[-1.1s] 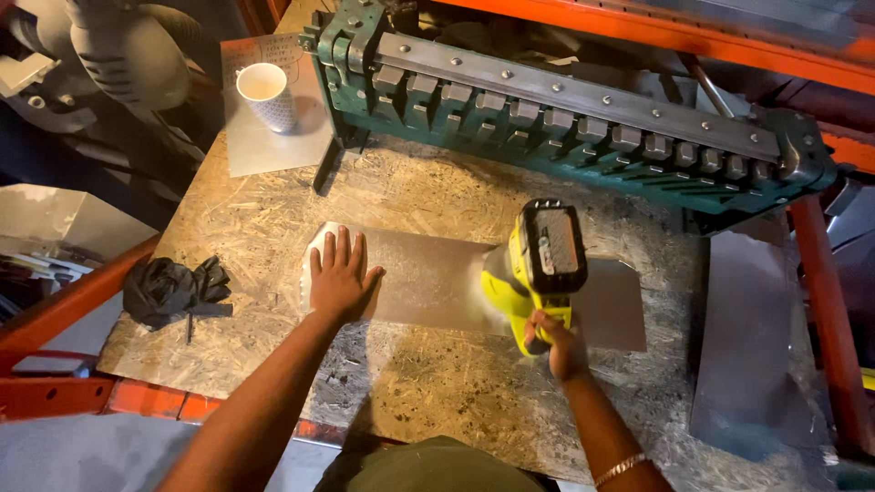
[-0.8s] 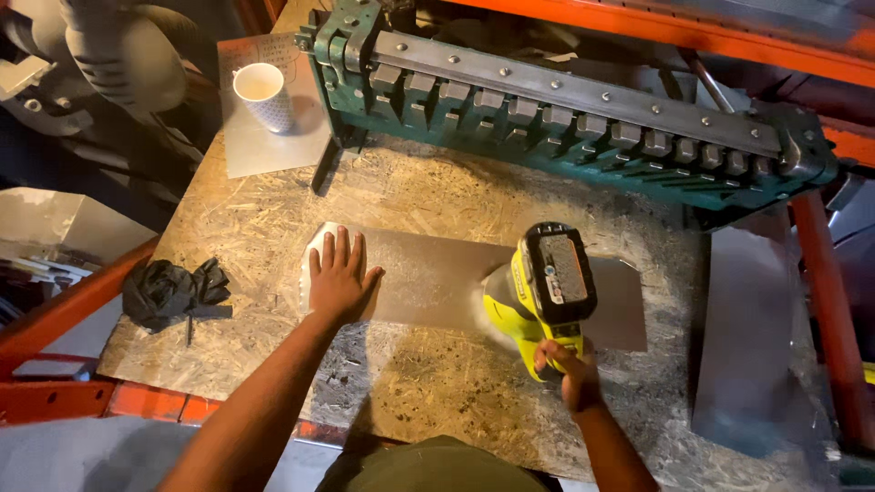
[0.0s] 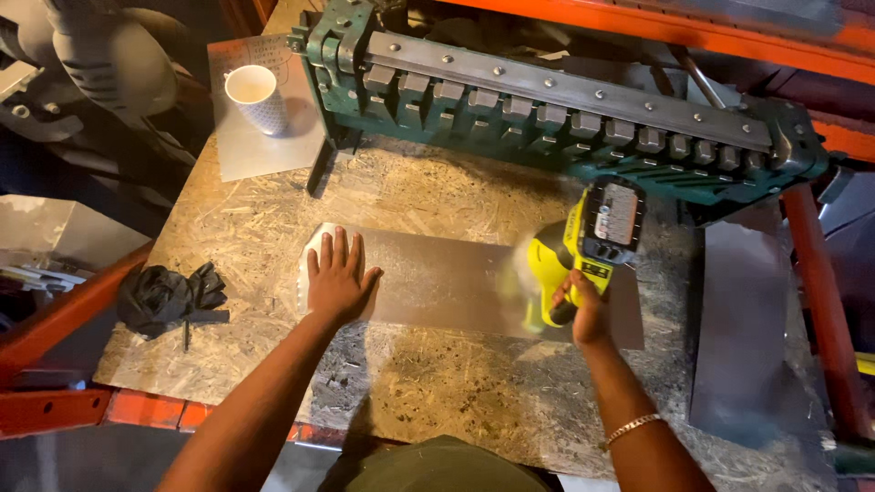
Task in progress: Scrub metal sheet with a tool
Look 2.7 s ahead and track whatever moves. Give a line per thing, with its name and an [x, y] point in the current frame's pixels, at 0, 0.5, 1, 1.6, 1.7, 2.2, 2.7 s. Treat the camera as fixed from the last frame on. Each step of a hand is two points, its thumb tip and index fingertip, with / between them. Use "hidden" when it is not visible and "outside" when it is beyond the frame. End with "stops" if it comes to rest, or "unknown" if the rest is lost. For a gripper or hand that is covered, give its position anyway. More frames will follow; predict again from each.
yellow-green cordless power scrubber: [581, 256] [482, 265] [502, 293] [657, 307] [676, 302] [621, 277] [495, 249]
right hand: [575, 269]/[566, 289] [481, 300]/[483, 307] [509, 340]/[511, 338] [656, 335]/[641, 347] [669, 323]/[653, 339] [614, 290]/[607, 303] [487, 276]/[488, 288]

